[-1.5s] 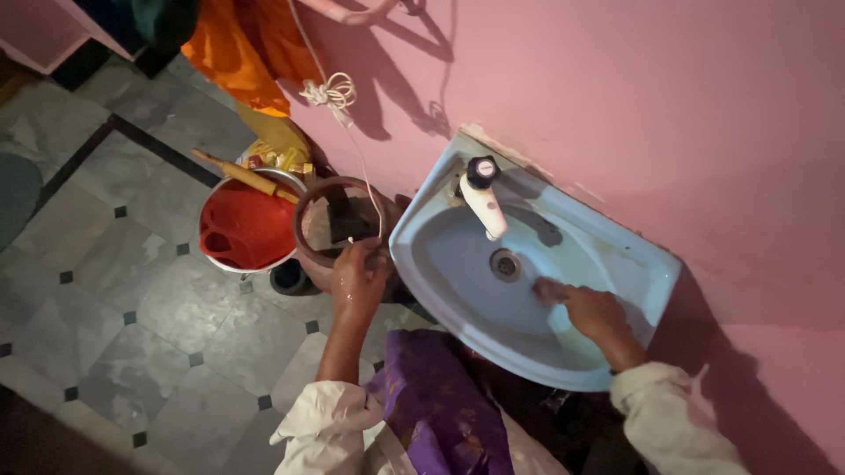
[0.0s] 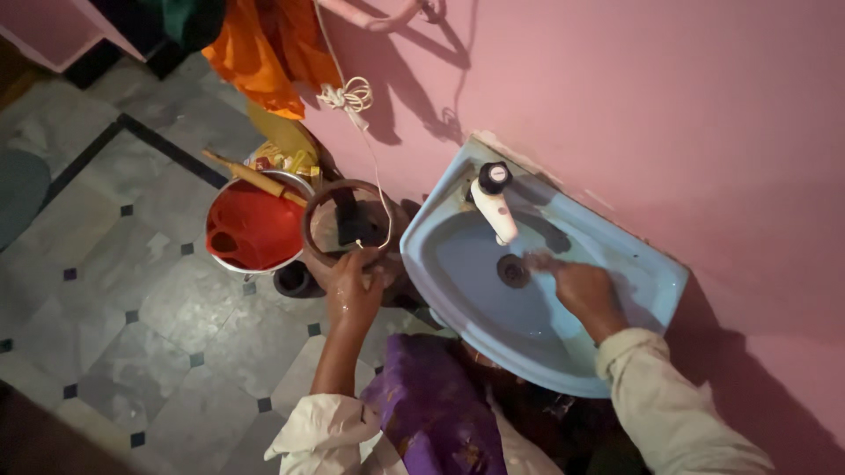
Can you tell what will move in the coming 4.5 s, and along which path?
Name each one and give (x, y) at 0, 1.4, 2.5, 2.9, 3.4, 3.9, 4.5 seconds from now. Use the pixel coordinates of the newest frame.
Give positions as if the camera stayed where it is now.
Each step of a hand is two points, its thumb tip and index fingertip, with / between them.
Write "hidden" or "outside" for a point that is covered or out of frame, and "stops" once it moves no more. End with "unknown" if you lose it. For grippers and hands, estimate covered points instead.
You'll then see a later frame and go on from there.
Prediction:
small reddish-brown scrub brush: (541, 263) (588, 286) (487, 316) (521, 318) (460, 205) (434, 242) (503, 329)
left hand: (377, 267)/(373, 251) (419, 265)/(417, 244) (407, 269)/(407, 251) (400, 272)/(400, 257) (384, 274)/(381, 258) stops
right hand: (563, 273)/(543, 264) (608, 300)/(593, 291) (508, 341)/(498, 316) (551, 345)/(535, 318) (466, 247)/(463, 223) (459, 268)/(450, 240) (533, 352)/(519, 331)

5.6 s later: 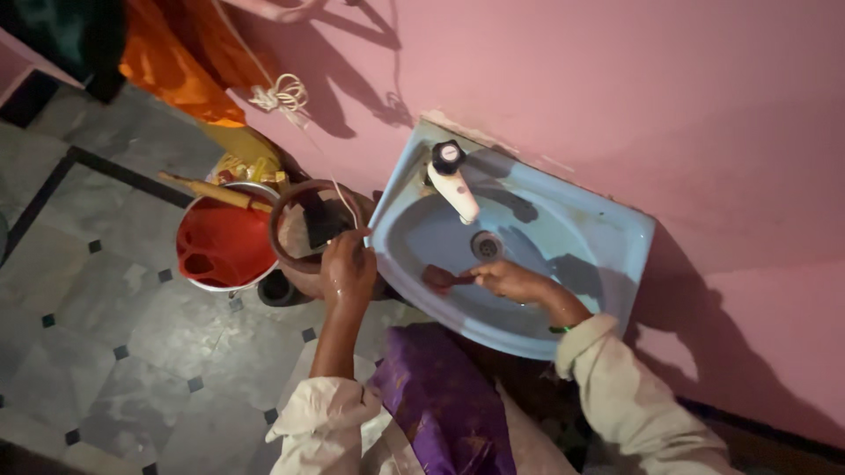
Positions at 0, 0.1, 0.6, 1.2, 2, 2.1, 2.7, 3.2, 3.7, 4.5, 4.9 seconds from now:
small reddish-brown scrub brush: (444, 278) (491, 307) (456, 282) (475, 291) (546, 291) (526, 301) (523, 304) (500, 292) (470, 295) (559, 292) (549, 262)
left hand: (368, 249)/(364, 230) (368, 242)/(366, 223) (401, 193)/(401, 175) (448, 191)/(455, 153) (443, 190)/(460, 155) (445, 187)/(466, 154) (446, 182)/(463, 157) (444, 183)/(460, 155) (447, 178)/(461, 152) (446, 185)/(460, 153) (445, 188)/(458, 152)
right hand: (485, 286)/(472, 281) (523, 300)/(512, 297) (494, 287)/(481, 282) (520, 295)/(503, 292) (563, 294)/(560, 293) (550, 297)/(544, 295) (554, 299)/(546, 296) (528, 292)/(525, 292) (510, 294)/(499, 290) (569, 298)/(592, 295) (563, 273)/(555, 264)

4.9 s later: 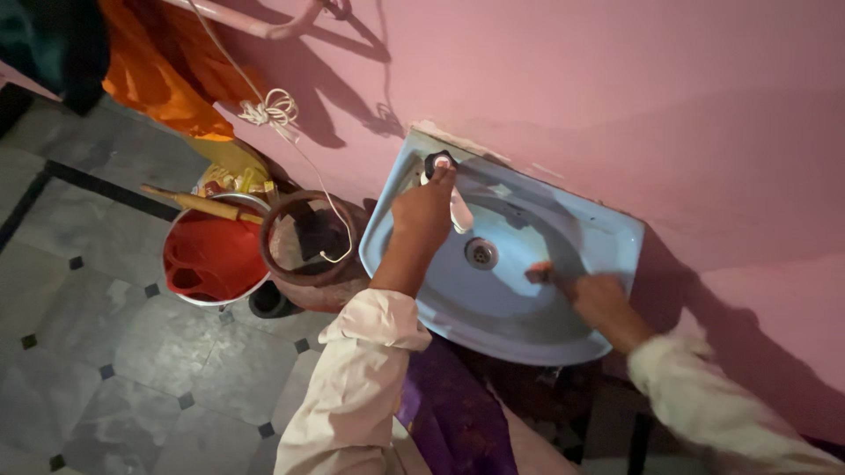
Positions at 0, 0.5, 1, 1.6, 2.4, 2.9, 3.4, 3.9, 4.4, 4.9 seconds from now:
small reddish-brown scrub brush: (544, 274) (500, 222) (482, 215) (532, 224) (553, 213) (513, 205) (612, 311) (599, 349) (396, 265) (507, 308)
left hand: (437, 204)/(450, 168) (437, 207)/(448, 168) (436, 210)/(446, 168) (437, 210)/(447, 168) (436, 208)/(446, 168) (437, 209)/(448, 168) (436, 206)/(450, 171) (439, 213)/(448, 187) (372, 228)/(377, 204) (367, 225)/(368, 205)
right hand: (558, 285)/(550, 276) (525, 248)/(517, 234) (515, 234)/(495, 217) (558, 240)/(552, 229) (581, 233)/(574, 212) (545, 226)/(535, 210) (627, 345)/(623, 329) (601, 375)/(596, 354) (436, 286)/(421, 267) (544, 315)/(530, 309)

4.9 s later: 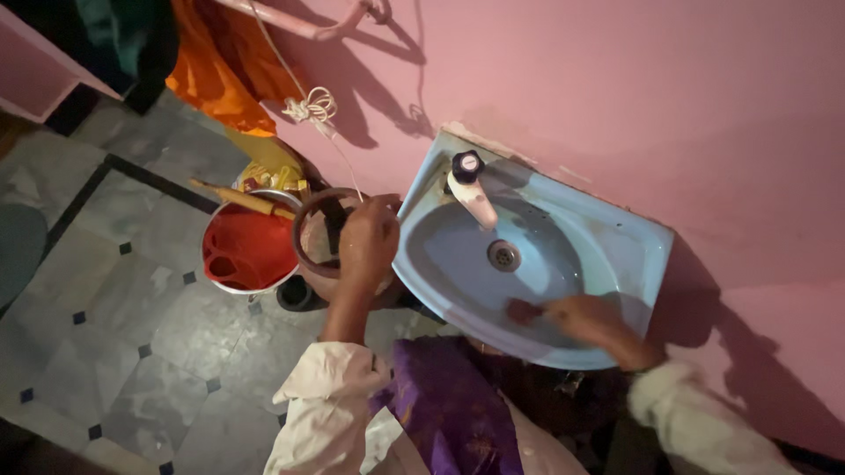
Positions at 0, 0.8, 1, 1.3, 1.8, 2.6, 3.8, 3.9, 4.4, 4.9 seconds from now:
small reddish-brown scrub brush: (526, 311) (523, 262) (501, 252) (455, 272) (471, 285) (493, 290) (490, 296) (533, 311) (452, 264) (504, 231)
black tap knob: (466, 166) (472, 161) (474, 165) (475, 160) stops
left hand: (393, 217)/(395, 198) (475, 188)/(473, 158) (486, 183)/(468, 159) (482, 179)/(473, 153) (475, 185)/(483, 157) (477, 189)/(486, 153) (480, 178)/(487, 161) (480, 179)/(487, 161) (483, 184)/(501, 145) (475, 185)/(494, 156)
right hand: (563, 321)/(550, 314) (545, 284)/(536, 270) (508, 263)/(505, 248) (479, 284)/(467, 274) (501, 289)/(492, 282) (527, 296)/(523, 295) (517, 301)/(503, 293) (558, 308)/(545, 305) (465, 277)/(455, 260) (535, 252)/(527, 245)

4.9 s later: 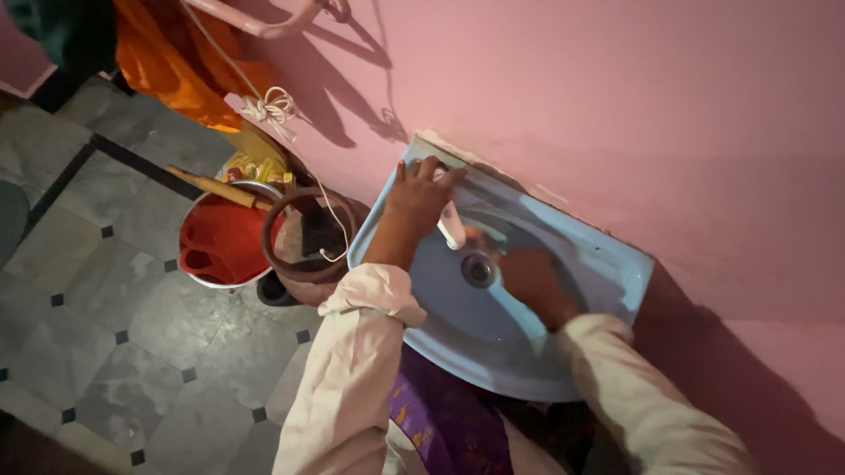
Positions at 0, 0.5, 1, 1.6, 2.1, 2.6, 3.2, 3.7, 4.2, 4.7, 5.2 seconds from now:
small reddish-brown scrub brush: (478, 243) (424, 260) (428, 280) (445, 295) (485, 317) (496, 306) (496, 311) (477, 317) (432, 282) (496, 336) (423, 261)
right hand: (508, 267)/(501, 258) (443, 288)/(435, 266) (459, 305)/(447, 295) (479, 312)/(474, 306) (509, 319)/(508, 317) (522, 313)/(516, 308) (525, 311)/(513, 308) (505, 324)/(501, 320) (448, 296)/(440, 285) (520, 325)/(514, 327) (438, 277)/(426, 258)

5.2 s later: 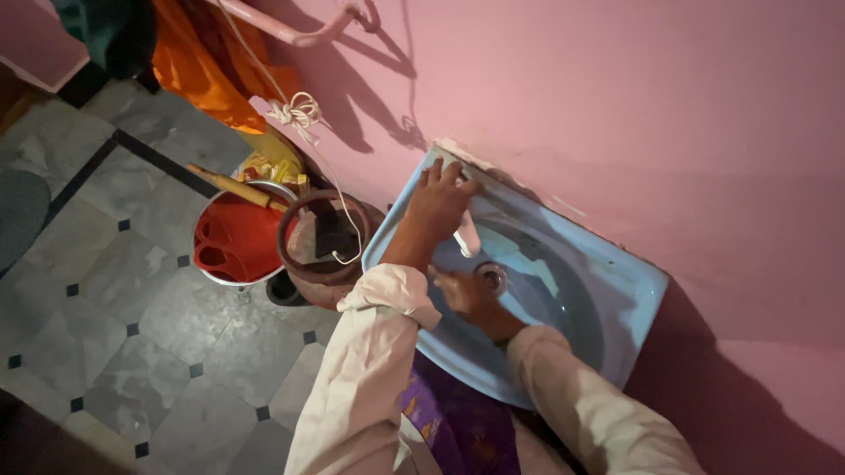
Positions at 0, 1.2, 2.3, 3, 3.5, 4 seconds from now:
small reddish-brown scrub brush: (430, 270) (530, 277) (595, 291) (547, 298) (531, 303) (430, 310)
left hand: (462, 207)/(478, 187) (457, 206)/(470, 185) (449, 204)/(462, 165) stops
right hand: (444, 287)/(433, 268) (553, 296)/(528, 275) (587, 314)/(592, 292) (564, 321)/(552, 292) (545, 315)/(551, 315) (456, 340)/(446, 320)

